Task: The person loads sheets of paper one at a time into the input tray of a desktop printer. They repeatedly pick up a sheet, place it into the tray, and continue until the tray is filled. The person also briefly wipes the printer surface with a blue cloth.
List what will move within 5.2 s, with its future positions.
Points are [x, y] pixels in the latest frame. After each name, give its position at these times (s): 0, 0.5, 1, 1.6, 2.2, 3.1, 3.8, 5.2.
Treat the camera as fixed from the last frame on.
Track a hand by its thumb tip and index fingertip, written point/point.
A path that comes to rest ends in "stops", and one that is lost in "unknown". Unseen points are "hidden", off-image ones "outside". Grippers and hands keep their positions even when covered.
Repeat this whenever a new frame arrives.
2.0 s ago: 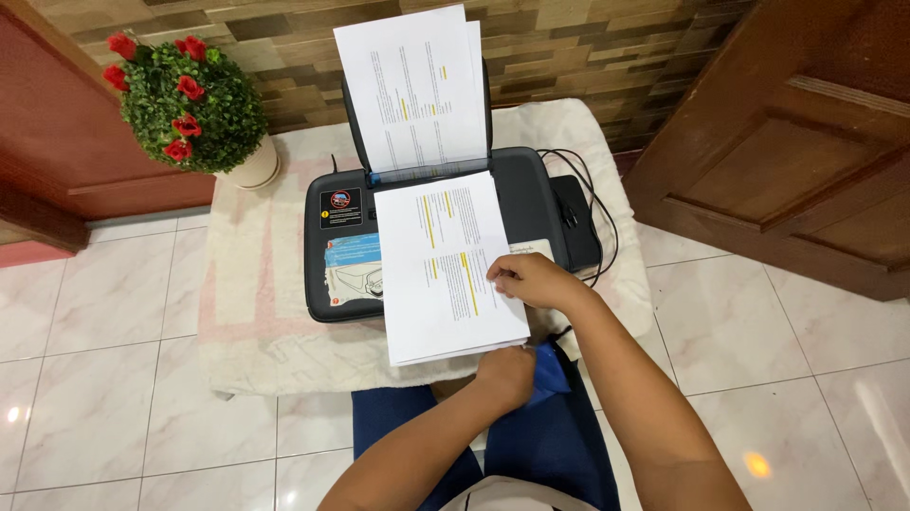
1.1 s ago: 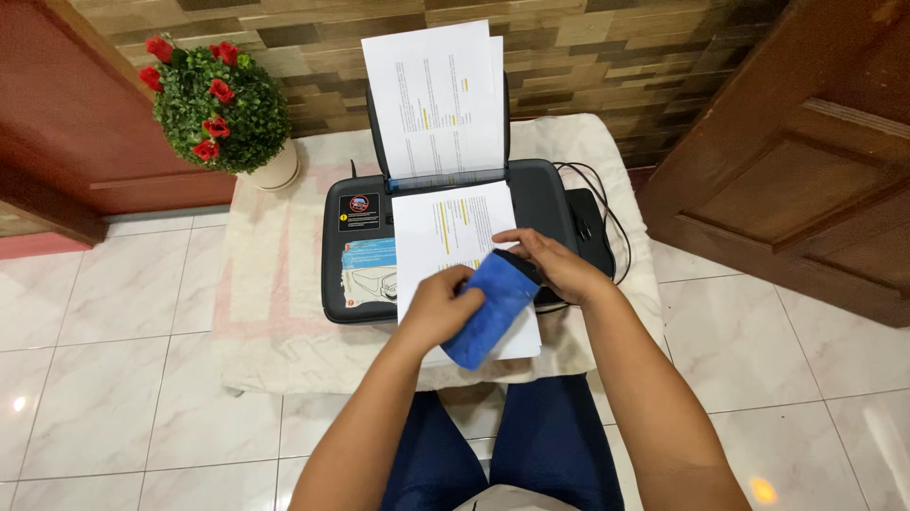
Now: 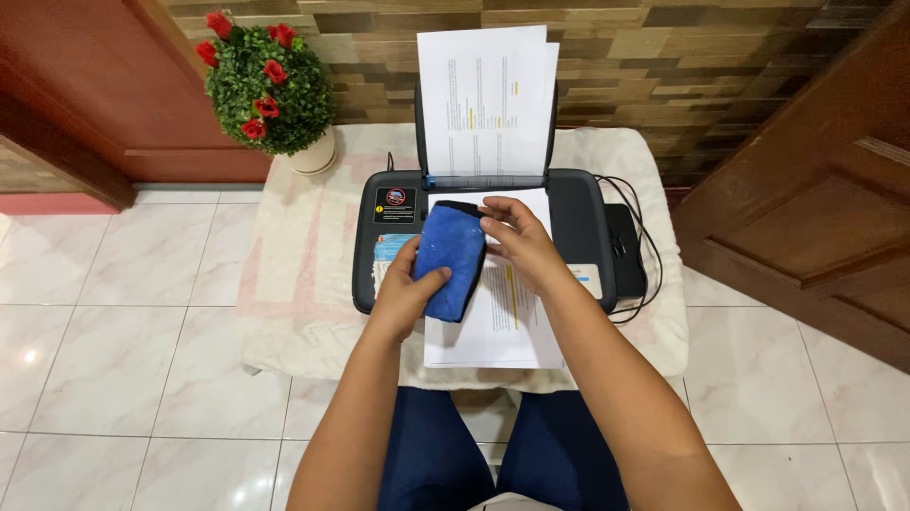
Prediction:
blue cloth: [451, 261] [396, 252] [336, 244] [305, 250] [331, 267] stops
left hand: [447, 271]/[435, 236] [392, 259]/[380, 228] [333, 253]/[322, 228] [302, 258]/[296, 241] [316, 252]/[295, 250] [390, 221]/[382, 209] [449, 249]/[429, 234] [447, 254]/[427, 237]
right hand: [485, 221]/[485, 203] [441, 218]/[442, 199] [391, 226]/[389, 204] [352, 231]/[351, 210] [353, 233]/[352, 214] [408, 229]/[407, 211] [474, 238]/[478, 221] [551, 232]/[556, 230]

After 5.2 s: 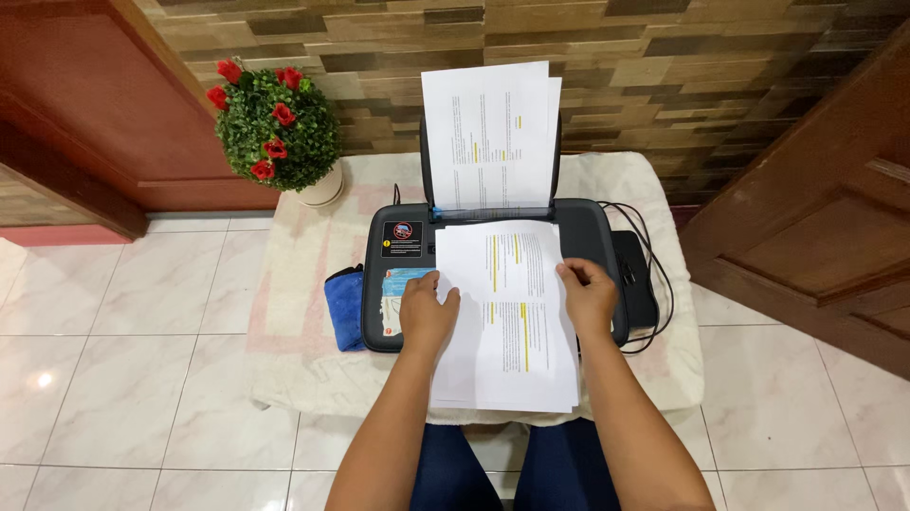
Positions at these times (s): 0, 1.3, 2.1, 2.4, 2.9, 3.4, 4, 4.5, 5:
printed sheet with yellow highlights: [502, 312] [501, 309] [503, 304] [504, 299] [503, 290] [501, 274] [494, 209] [493, 158] [488, 131]
left hand: [456, 292]/[435, 274] [444, 281]/[432, 275] [439, 276]/[430, 267] [442, 268]/[434, 258] [442, 258]/[441, 252] [444, 247]/[438, 236] [435, 197]/[424, 182] [430, 163]/[413, 139] [428, 150]/[416, 123]
right hand: [560, 268]/[565, 265] [554, 259]/[563, 260] [558, 254]/[569, 253] [556, 250]/[563, 247] [560, 242]/[559, 236] [562, 238]/[558, 225] [563, 192]/[564, 168] [567, 159]/[572, 126] [558, 153]/[566, 120]

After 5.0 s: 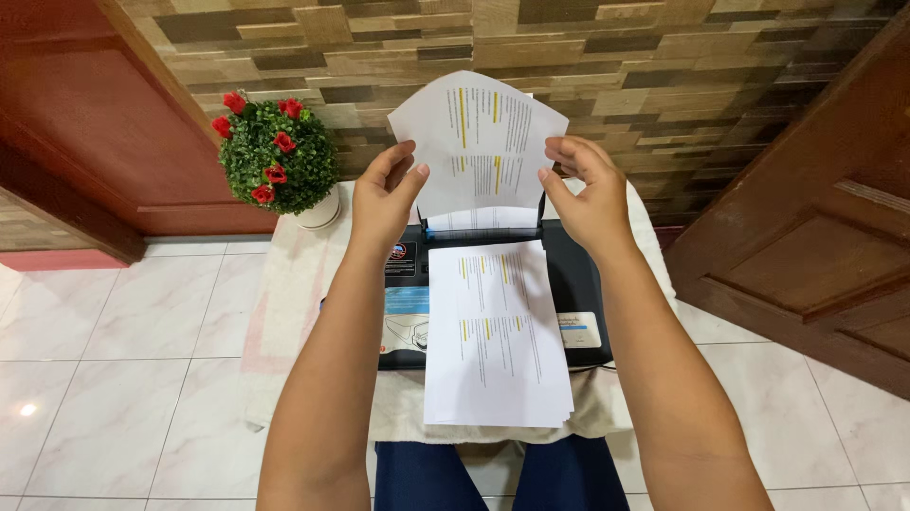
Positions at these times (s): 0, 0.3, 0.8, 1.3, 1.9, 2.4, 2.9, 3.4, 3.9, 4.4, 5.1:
printed sheet with yellow highlights: [479, 153] [481, 157] [488, 169] [486, 186] [484, 180] [482, 171] stops
left hand: [424, 170]/[413, 145] [428, 174]/[419, 154] [435, 183]/[428, 168] [439, 198]/[428, 185] [459, 211]/[430, 187] [455, 216]/[430, 193] [450, 243]/[436, 229] [452, 285]/[434, 268] [450, 307]/[426, 289] [450, 307]/[427, 289] [444, 297]/[422, 283]
right hand: [544, 173]/[550, 143] [541, 180]/[548, 150] [540, 191]/[546, 166] [536, 202]/[540, 178] [520, 221]/[539, 176] [513, 232]/[524, 196] [502, 260]/[510, 230] [518, 290]/[531, 265] [525, 311]/[555, 286] [541, 302]/[552, 295] [550, 291]/[552, 289]

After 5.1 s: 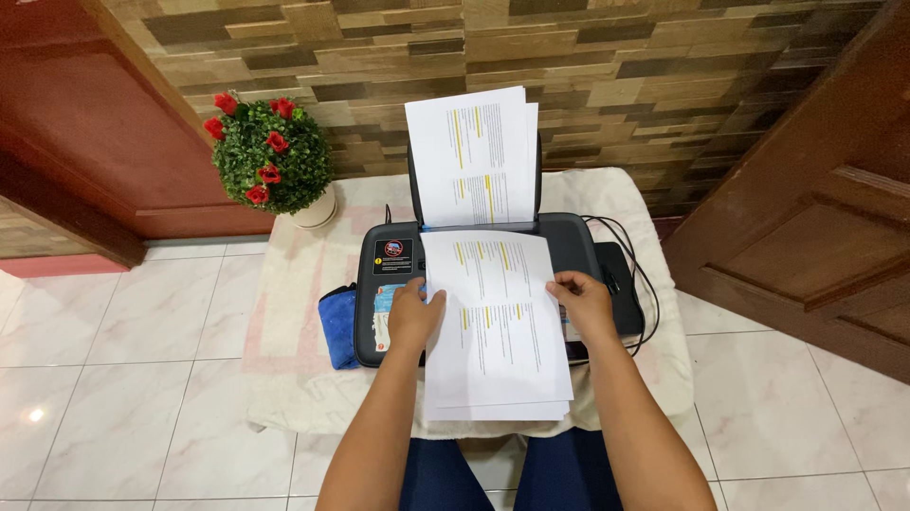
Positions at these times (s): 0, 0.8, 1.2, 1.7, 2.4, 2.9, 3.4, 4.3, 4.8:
printed sheet with yellow highlights: [493, 315] [490, 297] [487, 281] [487, 263] [484, 188] [483, 159] [483, 165] [479, 179] [477, 187]
left hand: [442, 293]/[420, 281] [433, 277]/[424, 273] [437, 269]/[430, 257] [444, 265]/[429, 247] [438, 211]/[419, 186] [439, 190]/[417, 160] [440, 191]/[420, 167] [450, 204]/[426, 186] [457, 209]/[424, 177]
right hand: [549, 284]/[551, 282] [549, 277]/[548, 272] [548, 264]/[546, 256] [540, 260]/[541, 245] [547, 205]/[549, 184] [545, 187]/[549, 159] [540, 191]/[546, 162] [522, 208]/[533, 178] [509, 217]/[533, 169]

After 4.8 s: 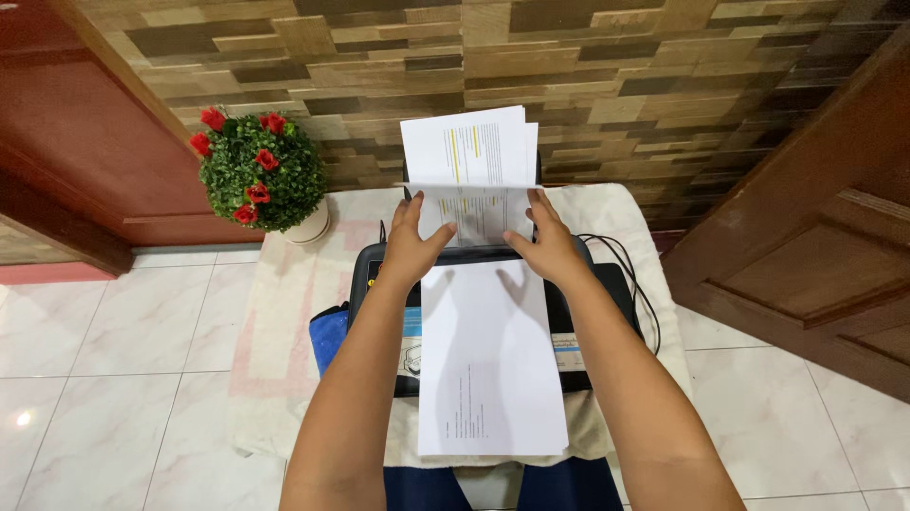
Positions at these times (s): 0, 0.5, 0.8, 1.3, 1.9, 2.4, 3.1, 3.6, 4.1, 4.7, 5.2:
white sheet with a few text lines: [489, 353] [489, 353] [489, 353] [489, 353] [489, 353] [489, 353] [489, 358] [490, 357] [486, 348] [483, 292] [481, 238]
left hand: [453, 228]/[418, 193] [454, 233]/[425, 195] [448, 247]/[425, 219] [445, 284]/[426, 266] [439, 316]/[417, 301] [442, 326]/[418, 308] [435, 326]/[417, 310] [427, 323]/[424, 319] [422, 311]/[420, 311] [412, 267]/[408, 267] [401, 224]/[398, 227]
right hand: [507, 237]/[532, 187] [503, 244]/[524, 200] [505, 259]/[520, 223] [509, 288]/[523, 261] [524, 318]/[548, 295] [532, 325]/[553, 302] [545, 318]/[550, 311] [544, 317]/[551, 312] [544, 305]/[548, 301] [557, 262]/[570, 258] [555, 234]/[575, 223]

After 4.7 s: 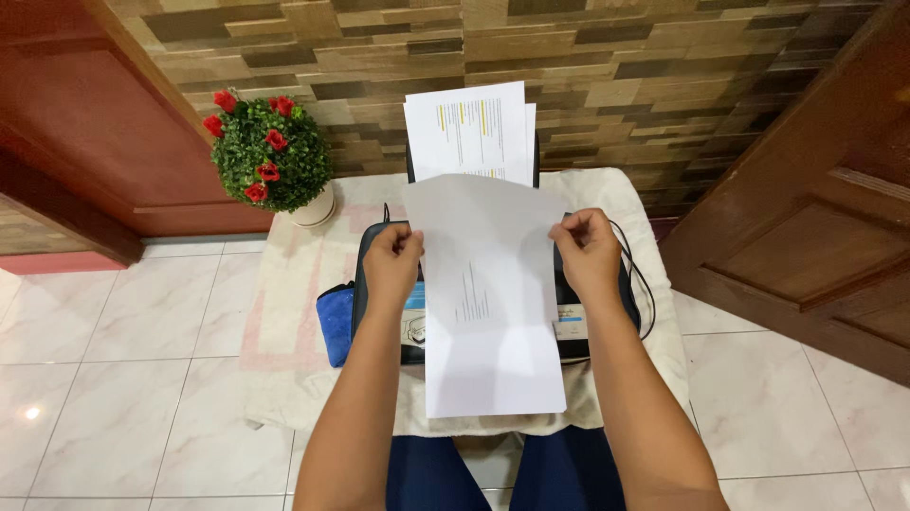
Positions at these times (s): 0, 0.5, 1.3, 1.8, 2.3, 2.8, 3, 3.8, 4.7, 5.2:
white sheet with a few text lines: [485, 253] [483, 195] [484, 195] [480, 194] [480, 199] [483, 187] [476, 165] stops
left hand: [418, 236]/[414, 237] [407, 192]/[405, 196] [414, 197]/[411, 189] [417, 201]/[413, 195] [429, 210]/[414, 206] [432, 195]/[393, 184] [437, 194]/[402, 177] [444, 221]/[425, 210] [445, 279]/[424, 272] [443, 292]/[424, 286]
right hand: [555, 230]/[567, 226] [553, 202]/[571, 189] [551, 195]/[559, 189] [545, 194]/[551, 189] [532, 203]/[533, 194] [538, 186]/[557, 163] [537, 183]/[566, 158] [524, 221]/[531, 203] [528, 280]/[547, 267] [531, 296]/[550, 277]

